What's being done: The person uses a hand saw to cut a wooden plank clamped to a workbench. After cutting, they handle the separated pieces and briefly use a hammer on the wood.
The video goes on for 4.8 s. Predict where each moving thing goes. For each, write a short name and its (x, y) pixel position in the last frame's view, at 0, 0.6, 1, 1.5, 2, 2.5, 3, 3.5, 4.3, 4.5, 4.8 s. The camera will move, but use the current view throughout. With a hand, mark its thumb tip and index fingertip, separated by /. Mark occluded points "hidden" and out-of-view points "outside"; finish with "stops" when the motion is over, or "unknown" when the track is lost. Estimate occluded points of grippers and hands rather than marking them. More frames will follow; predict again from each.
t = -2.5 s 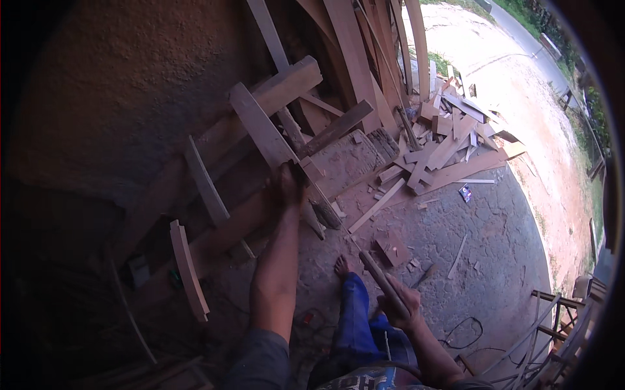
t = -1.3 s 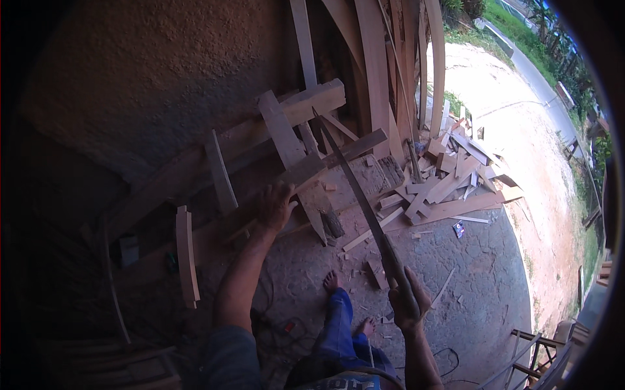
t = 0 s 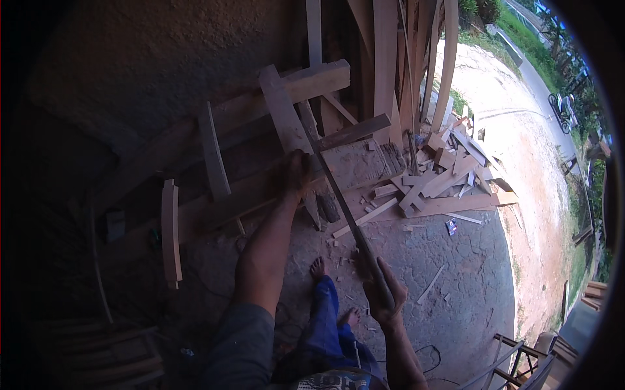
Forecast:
hand saw: (353, 226) (347, 220) (343, 218) (336, 197) (335, 188) (329, 188) (333, 196) (338, 213) (330, 187) (349, 232) (329, 181)
right hand: (365, 283)/(379, 258) (363, 284)/(376, 258) (362, 283)/(375, 257) (356, 265)/(366, 240) (353, 255)/(362, 231) (354, 257)/(364, 232) (356, 266)/(366, 242) (361, 277)/(371, 255) (350, 257)/(359, 234) (364, 294)/(375, 275) (347, 246)/(356, 224)

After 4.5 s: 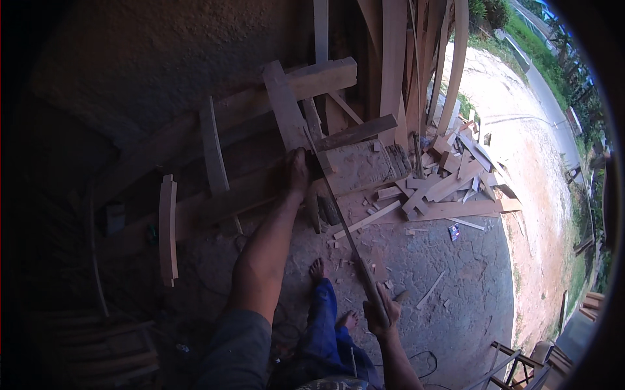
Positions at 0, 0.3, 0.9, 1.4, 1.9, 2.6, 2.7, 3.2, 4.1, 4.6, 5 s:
hand saw: (350, 236) (330, 182) (334, 209) (337, 210) (337, 210) (359, 227) (358, 215) (346, 225) (341, 229) (372, 167) (421, 85)
left hand: (304, 155)/(304, 156) (305, 156)/(306, 157) (305, 155)/(304, 156) (304, 156)/(303, 156) (307, 157)/(305, 158) (305, 161)/(304, 154) (304, 168)/(304, 154) (291, 185)/(289, 158) (286, 178)/(285, 165) (296, 189)/(296, 157) (319, 193)/(309, 158)
right hand: (363, 301)/(375, 281) (347, 251)/(358, 227) (356, 278)/(366, 256) (355, 279)/(366, 258) (355, 280)/(367, 258) (371, 300)/(386, 281) (371, 291)/(387, 269) (357, 292)/(372, 263) (350, 291)/(364, 264) (441, 302)/(420, 236) (379, 173)/(373, 179)

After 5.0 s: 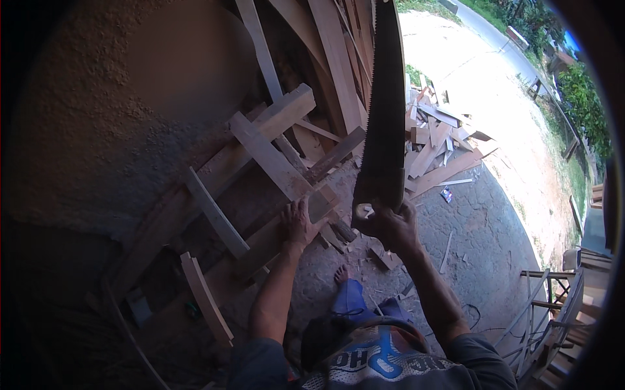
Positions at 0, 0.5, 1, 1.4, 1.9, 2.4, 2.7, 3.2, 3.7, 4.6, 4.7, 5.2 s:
hand saw: (387, 112) (389, 110) (416, 106) (373, 114) (376, 190) (405, 229) (458, 211) (387, 207) (373, 201) (358, 240) (361, 239) (360, 235)
short reddish wooden plank: (285, 230) (284, 232) (282, 229) (286, 228) (269, 215) (241, 213) (265, 224) (275, 222) (280, 221) (271, 232) stops
left hand: (326, 220)/(306, 194) (325, 221)/(306, 198) (324, 220)/(305, 197) (329, 220)/(305, 198) (289, 208)/(279, 191) (200, 214)/(200, 215) (231, 243)/(232, 234) (315, 213)/(295, 192) (332, 199)/(305, 176) (302, 188)/(297, 187) stops
right hand: (377, 200)/(372, 204) (356, 195)/(356, 192) (359, 193)/(361, 188) (353, 200)/(355, 196) (387, 261)/(388, 242) (454, 262)/(442, 246) (502, 256)/(496, 231) (427, 283)/(441, 228) (404, 254)/(411, 231) (390, 288)/(395, 266) (392, 288)/(397, 266) (395, 281)/(399, 262)

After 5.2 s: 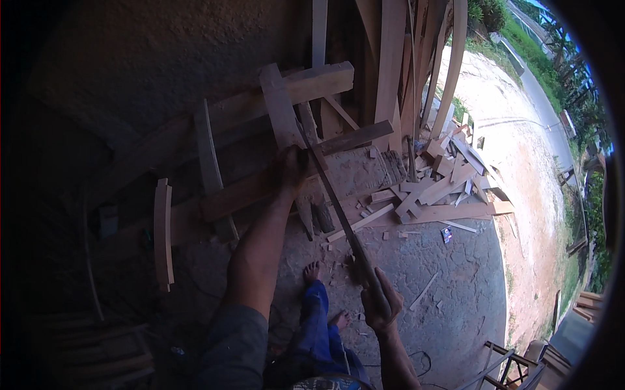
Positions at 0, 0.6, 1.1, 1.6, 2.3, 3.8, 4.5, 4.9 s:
hand saw: (345, 224) (348, 231) (352, 237) (351, 239) (346, 234) (350, 254) (323, 183) (331, 197)
right hand: (364, 292)/(377, 271) (366, 293)/(380, 271) (368, 300)/(382, 280) (366, 302)/(380, 281) (365, 301)/(379, 279) (362, 308)/(373, 289) (339, 252)/(350, 228) (344, 267)/(356, 245)

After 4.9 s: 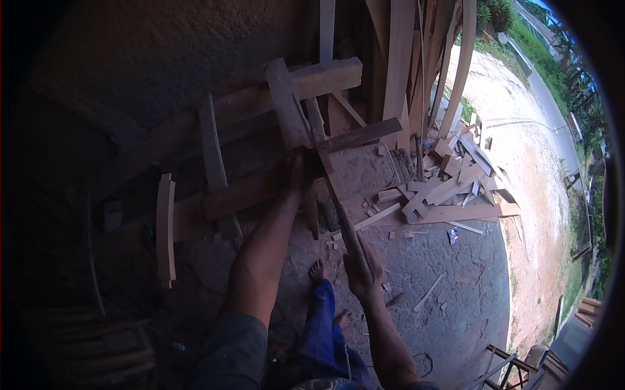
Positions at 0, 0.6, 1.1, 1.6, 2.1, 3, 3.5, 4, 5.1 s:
hand saw: (333, 195) (322, 175) (350, 230) (351, 244) (332, 203) (348, 276) (343, 264) (333, 195) (349, 212)
left hand: (304, 157)/(304, 155) (303, 153)/(301, 155) (287, 191)/(290, 163) (299, 187)/(297, 162) (294, 187)/(293, 164) (297, 195)/(293, 171) (299, 196)/(296, 171) (300, 188)/(300, 169) (300, 177)/(292, 161)
right hand: (347, 267)/(359, 246) (341, 243)/(352, 218) (364, 297)/(378, 272) (359, 311)/(376, 280) (342, 278)/(356, 247) (359, 329)/(375, 301) (353, 323)/(366, 300) (345, 266)/(364, 241) (365, 295)/(384, 270)

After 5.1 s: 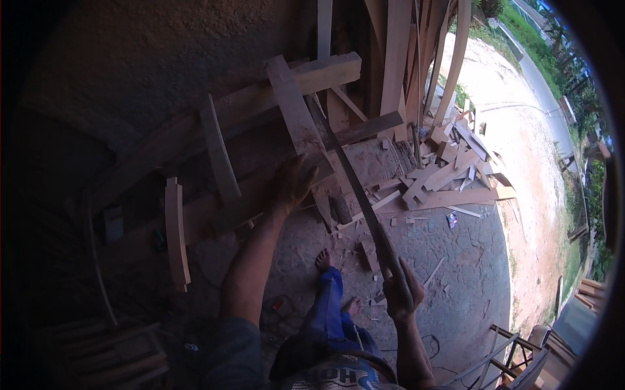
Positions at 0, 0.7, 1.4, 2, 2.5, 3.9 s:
hand saw: (365, 205) (350, 220) (350, 219) (366, 236) (365, 251) (359, 251)
left hand: (314, 172)/(305, 157) (307, 159)/(304, 162) (308, 157)/(305, 160) (315, 159)/(314, 158) (309, 158)/(305, 159) (304, 161)/(303, 158)
right hand: (383, 281)/(399, 258) (372, 282)/(384, 259) (371, 281)/(383, 257) (383, 298)/(395, 277) (385, 309)/(396, 288) (379, 306)/(389, 288)

